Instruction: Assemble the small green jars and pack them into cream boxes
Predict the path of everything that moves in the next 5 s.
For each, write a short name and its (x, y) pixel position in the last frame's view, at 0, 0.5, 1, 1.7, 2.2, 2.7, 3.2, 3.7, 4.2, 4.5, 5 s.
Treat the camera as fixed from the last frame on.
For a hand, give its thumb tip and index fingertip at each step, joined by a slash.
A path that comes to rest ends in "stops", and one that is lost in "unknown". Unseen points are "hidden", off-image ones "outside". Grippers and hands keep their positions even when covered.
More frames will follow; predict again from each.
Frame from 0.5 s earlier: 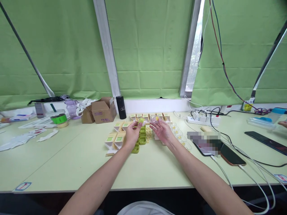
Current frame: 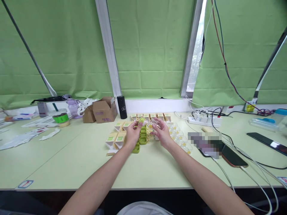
green jar lid with ring handle: (142, 121) (142, 121) (144, 123) (146, 125) (147, 126) (149, 125) (150, 125) (150, 124) (149, 125) (149, 126) (152, 134)
small clear jar: (154, 124) (151, 126) (148, 128) (148, 129) (148, 129) (149, 128) (150, 128) (150, 127) (151, 128) (151, 129) (152, 138)
left hand: (143, 121)/(142, 121) (143, 122)/(142, 121) (144, 123)/(144, 123) (147, 124)/(145, 123) (146, 124)/(146, 123) (146, 127)/(146, 121) (146, 127)/(147, 123) (146, 126)/(147, 122) (150, 129)/(147, 122) (149, 131)/(148, 121) (154, 140)/(152, 132)
right hand: (152, 124)/(154, 119) (150, 128)/(152, 123) (150, 131)/(151, 123) (149, 130)/(150, 125) (148, 130)/(149, 125) (152, 127)/(152, 121) (154, 126)/(153, 124) (153, 126)/(154, 123) (148, 132)/(153, 122) (150, 133)/(153, 121) (163, 124)/(165, 119)

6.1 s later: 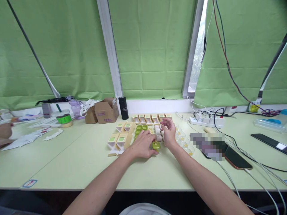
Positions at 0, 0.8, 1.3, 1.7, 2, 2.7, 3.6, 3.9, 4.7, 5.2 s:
cream box with green label: (135, 118) (135, 118) (135, 118) (135, 116) (138, 107) (157, 120) (153, 122) (150, 130) (146, 118) (147, 123)
left hand: (158, 155)/(154, 145) (139, 127)/(140, 126) (139, 129)/(140, 127) (135, 120)/(137, 118) (138, 118)/(140, 111) (144, 148)/(152, 142) (151, 129)/(147, 119) (151, 134)/(146, 127) (147, 127)/(142, 118) (144, 123)/(141, 117)
right hand: (162, 125)/(163, 120) (161, 125)/(163, 120) (161, 125)/(162, 121) (161, 125)/(161, 121) (159, 124)/(159, 121) (158, 120)/(157, 118) (155, 129)/(156, 118) (159, 130)/(157, 120) (160, 128)/(159, 120) (158, 130)/(156, 121)

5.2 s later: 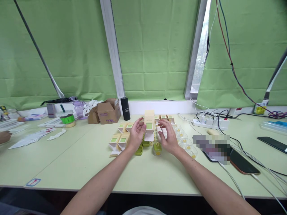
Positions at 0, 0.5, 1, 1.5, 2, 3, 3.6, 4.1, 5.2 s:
cream box with green label: (149, 125) (151, 127) (154, 125) (153, 128) (152, 128) (155, 127) (153, 125) (152, 126) (151, 127)
left hand: (146, 124)/(143, 118) (148, 125)/(144, 122) (151, 131)/(149, 121) (151, 131)/(151, 124) (150, 130)/(150, 125) (155, 138)/(153, 121) (153, 133)/(150, 122) (151, 132)/(148, 123) (151, 130)/(148, 124)

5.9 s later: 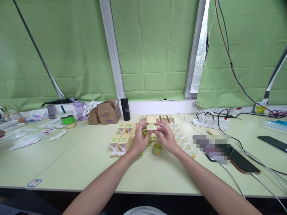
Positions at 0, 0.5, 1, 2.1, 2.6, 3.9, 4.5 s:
green jar lid with ring handle: (157, 147) (157, 147) (157, 147) (166, 128) (167, 126) (168, 126) (163, 127)
small clear jar: (157, 152) (157, 152) (157, 152) (163, 131) (165, 129) (165, 128) (161, 130)
cream box with green label: (152, 126) (152, 122) (147, 123) (152, 136) (158, 148) stops
left hand: (151, 130)/(149, 124) (150, 129)/(148, 122) (150, 127)/(146, 123) (150, 140)/(149, 128) (153, 151)/(155, 138) (154, 139)/(156, 138) (150, 144)/(154, 132)
right hand: (156, 131)/(154, 125) (156, 131)/(153, 123) (156, 135)/(154, 124) (164, 131)/(166, 125) (165, 128)/(167, 123) (167, 127)/(169, 122) (164, 131)/(164, 124)

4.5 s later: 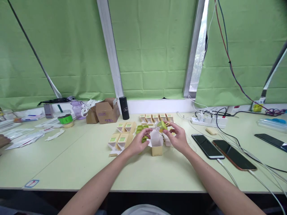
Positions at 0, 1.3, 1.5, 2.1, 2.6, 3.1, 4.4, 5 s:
green jar lid with ring handle: (162, 126) (158, 137) (157, 139) (156, 141) (155, 143) (156, 144) (155, 144) hidden
small clear jar: (160, 128) (156, 141) (156, 143) (156, 145) hidden hidden hidden hidden
right hand: (163, 129)/(163, 123) (159, 140)/(156, 134) (159, 142)/(158, 137) (159, 138)/(158, 140) (158, 142)/(158, 144) (161, 135)/(158, 136) (159, 138)/(159, 132) (158, 139)/(159, 129)

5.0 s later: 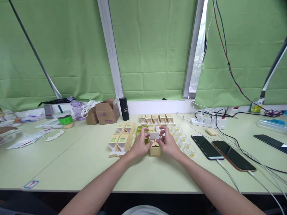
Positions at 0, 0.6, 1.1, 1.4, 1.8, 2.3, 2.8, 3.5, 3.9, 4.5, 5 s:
cream box with green label: (155, 149) (155, 149) (155, 149) (155, 149) (155, 150) (155, 150) (155, 150) (157, 148) (158, 147) (160, 146) (145, 118)
right hand: (158, 140)/(159, 130) (160, 142)/(157, 133) (158, 144)/(158, 142) (159, 145)/(158, 145) (160, 146)/(159, 146) (160, 148)/(158, 148) (160, 148)/(159, 148) (164, 147)/(157, 138) (167, 141)/(159, 134) (169, 135)/(164, 128) (168, 135)/(164, 128)

